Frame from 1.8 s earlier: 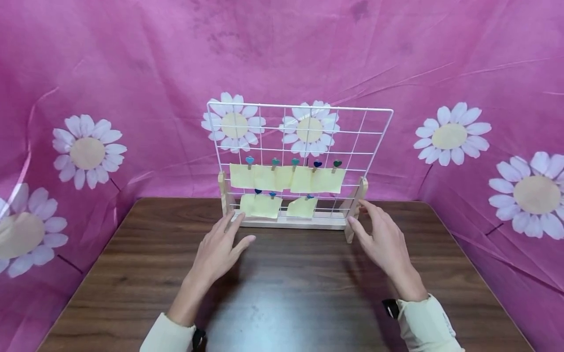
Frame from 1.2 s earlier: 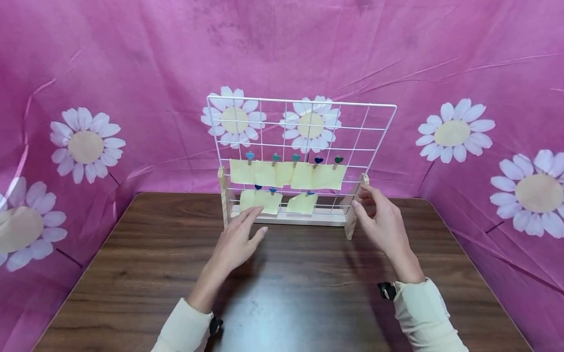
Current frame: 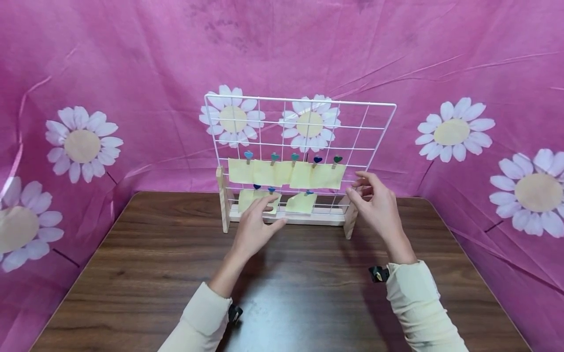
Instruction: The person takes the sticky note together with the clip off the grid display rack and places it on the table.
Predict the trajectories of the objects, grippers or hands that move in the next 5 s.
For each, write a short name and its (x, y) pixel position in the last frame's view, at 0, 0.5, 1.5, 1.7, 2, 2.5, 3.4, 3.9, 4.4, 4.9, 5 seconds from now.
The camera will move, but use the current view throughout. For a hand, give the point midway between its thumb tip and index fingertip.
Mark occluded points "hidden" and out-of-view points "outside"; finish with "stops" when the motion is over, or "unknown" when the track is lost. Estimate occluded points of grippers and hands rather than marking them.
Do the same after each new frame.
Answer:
left hand: (288, 208) (301, 202) (312, 188) (314, 184) (315, 181) (320, 178) (325, 175) (326, 174) (325, 176) (319, 177) (317, 177)
right hand: (360, 181) (357, 175) (353, 166) (351, 165) (348, 162) (343, 159) (341, 156) (341, 156) (342, 158) (346, 155) (347, 155)

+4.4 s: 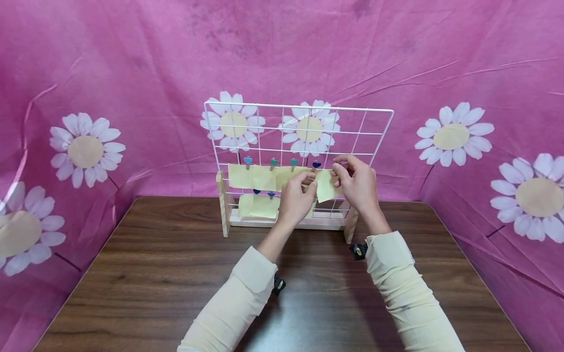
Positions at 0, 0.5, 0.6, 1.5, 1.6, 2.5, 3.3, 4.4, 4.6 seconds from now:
yellow sticky note: (329, 185) (326, 187) (324, 188) (309, 195) (306, 197) (279, 206) (256, 215) (233, 223) (229, 224)
green heart clip: (335, 168) (338, 171) (337, 172) (345, 180) (347, 182) (357, 198) (357, 214) (363, 226) (364, 227)
left hand: (324, 180) (318, 181) (316, 181) (299, 187) (296, 190) (269, 199) (245, 210) (220, 221) (217, 222)
right hand: (340, 162) (344, 159) (345, 160) (352, 169) (355, 171) (366, 190) (369, 208) (373, 219) (374, 221)

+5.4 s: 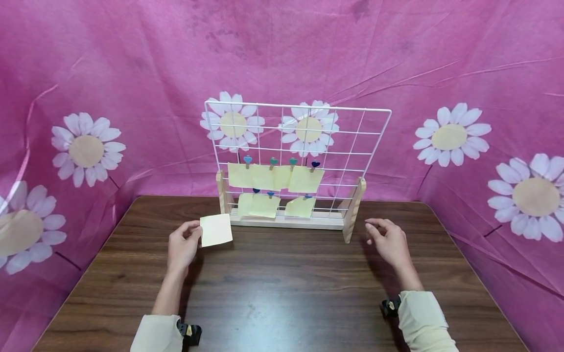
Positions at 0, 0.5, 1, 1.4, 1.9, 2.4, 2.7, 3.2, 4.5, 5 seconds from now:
yellow sticky note: (216, 230) (208, 232) (204, 235) (204, 236) (203, 237) (203, 236) (203, 237) (203, 240) (201, 246) (201, 246)
green heart clip: (367, 231) (368, 234) (367, 236) (367, 238) (367, 239) (367, 240) (366, 240) stops
left hand: (204, 227) (196, 228) (193, 229) (193, 230) (194, 231) (194, 232) (194, 232) (195, 236) (197, 232) (202, 228)
right hand: (375, 224) (376, 227) (375, 229) (375, 230) (375, 232) (375, 234) (374, 235) (374, 239) (375, 236) (373, 234)

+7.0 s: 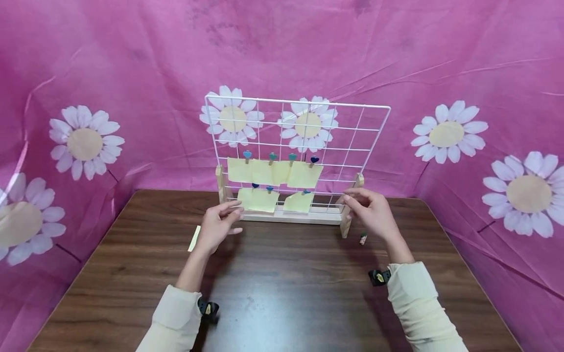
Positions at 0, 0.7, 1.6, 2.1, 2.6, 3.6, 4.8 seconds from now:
left hand: (244, 208) (260, 201) (286, 193) (289, 189) (295, 189) stops
right hand: (351, 197) (347, 179) (326, 168) (323, 161) (316, 159) stops

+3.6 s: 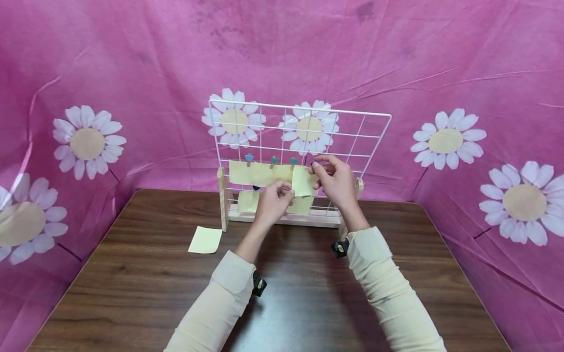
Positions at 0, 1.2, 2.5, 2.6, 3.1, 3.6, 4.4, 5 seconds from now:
yellow sticky note: (304, 181) (303, 182) (295, 185) (295, 186) (286, 190) (279, 193) (271, 197) (257, 201)
dark blue heart clip: (313, 168) (311, 169) (317, 172) (318, 173) (326, 181) (332, 185) (340, 195) (346, 204)
left hand: (300, 191) (299, 192) (288, 195) (287, 195) (278, 199) (270, 201) (260, 205) (247, 209)
right hand: (318, 160) (319, 162) (324, 166) (325, 168) (334, 174) (339, 180) (349, 190) (355, 200)

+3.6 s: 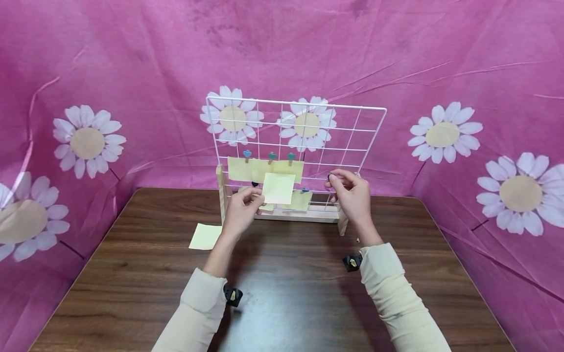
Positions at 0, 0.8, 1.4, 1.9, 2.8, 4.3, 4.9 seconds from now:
yellow sticky note: (278, 189) (269, 193) (256, 197) (251, 202) (240, 208) (217, 220) (217, 227)
dark blue heart clip: (329, 180) (338, 189) (344, 199) (346, 204) (352, 211) (356, 220) (357, 223)
left hand: (269, 196) (259, 201) (246, 205) (240, 209) (229, 218) (207, 231) (206, 237)
right hand: (336, 175) (346, 185) (352, 195) (355, 200) (361, 208) (366, 217) (366, 219)

